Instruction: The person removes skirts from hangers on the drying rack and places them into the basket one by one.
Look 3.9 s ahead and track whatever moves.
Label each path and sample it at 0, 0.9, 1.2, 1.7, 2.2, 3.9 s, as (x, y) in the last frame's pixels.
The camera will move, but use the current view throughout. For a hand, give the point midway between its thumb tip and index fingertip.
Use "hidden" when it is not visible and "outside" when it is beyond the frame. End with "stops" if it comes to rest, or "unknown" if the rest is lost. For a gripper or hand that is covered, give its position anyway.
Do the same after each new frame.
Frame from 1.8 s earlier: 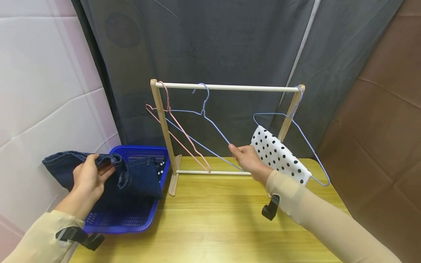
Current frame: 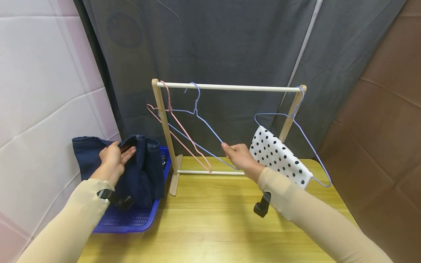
dark blue denim skirt: (128, 174) (131, 168) (133, 167) (138, 179) (138, 179) hidden
blue wire hanger: (196, 115) (192, 113) (191, 114) (190, 114) (191, 114) (186, 114)
left hand: (112, 141) (115, 137) (116, 138) (120, 140) (129, 152) unknown
right hand: (217, 151) (213, 149) (212, 149) (212, 149) (211, 149) (206, 151)

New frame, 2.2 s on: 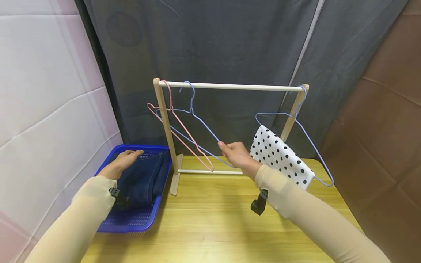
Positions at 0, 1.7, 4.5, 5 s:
dark blue denim skirt: (139, 181) hidden (130, 191) (130, 191)
blue wire hanger: (192, 113) (188, 113) (180, 112) (179, 112)
right hand: (213, 149) (208, 150) (201, 146) (203, 145)

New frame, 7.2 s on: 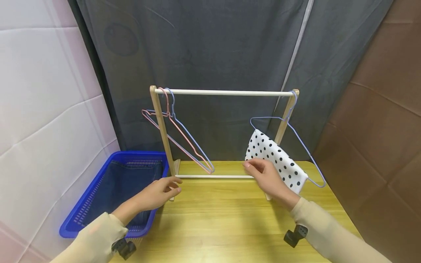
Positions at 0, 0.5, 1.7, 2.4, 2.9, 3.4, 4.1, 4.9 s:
white polka-dot skirt: (276, 159) (276, 159) (276, 159) (276, 159) (276, 159) (272, 166) (274, 168) (275, 169)
left hand: (175, 185) (185, 192) (205, 195) (217, 196) (220, 199) (222, 201) stops
right hand: (235, 164) (249, 164) (298, 152) (302, 153) (299, 154) (295, 153) (291, 158) (287, 161)

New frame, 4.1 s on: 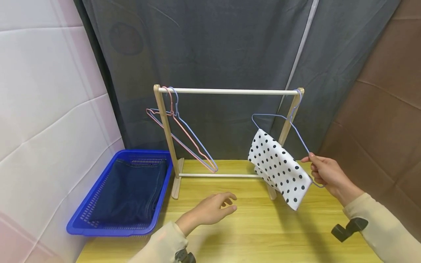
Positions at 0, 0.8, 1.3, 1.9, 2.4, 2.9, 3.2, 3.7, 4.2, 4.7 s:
blue wire hanger: (289, 119) (285, 118) (284, 118) (280, 118) (278, 118) (274, 118) stops
white polka-dot skirt: (278, 168) (278, 169) (277, 169) (274, 168) (273, 169) (270, 168) stops
left hand: (228, 202) (228, 203) (227, 203) (226, 197) (223, 195) stops
right hand: (295, 157) (291, 160) (288, 161) (284, 161) (283, 161) (279, 161) stops

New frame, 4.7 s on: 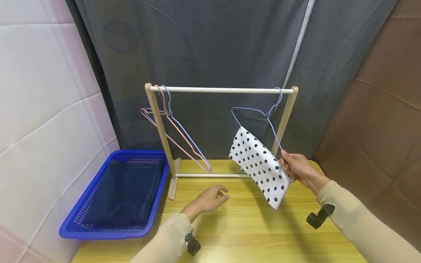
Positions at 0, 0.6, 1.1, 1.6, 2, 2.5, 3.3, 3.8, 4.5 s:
blue wire hanger: (267, 116) (258, 117) (252, 117) (246, 117) (241, 117) (237, 117) (229, 117) (225, 117) (225, 118)
white polka-dot skirt: (259, 167) (255, 167) (248, 168) (243, 168) (240, 169) (236, 170) (229, 171) (227, 171) (225, 172)
left hand: (220, 193) (219, 193) (220, 192) (220, 192) (219, 192) (219, 193) (215, 186) (214, 182) (211, 183)
right hand: (272, 158) (265, 158) (261, 159) (256, 159) (252, 159) (248, 159) (241, 160) (238, 160) (238, 160)

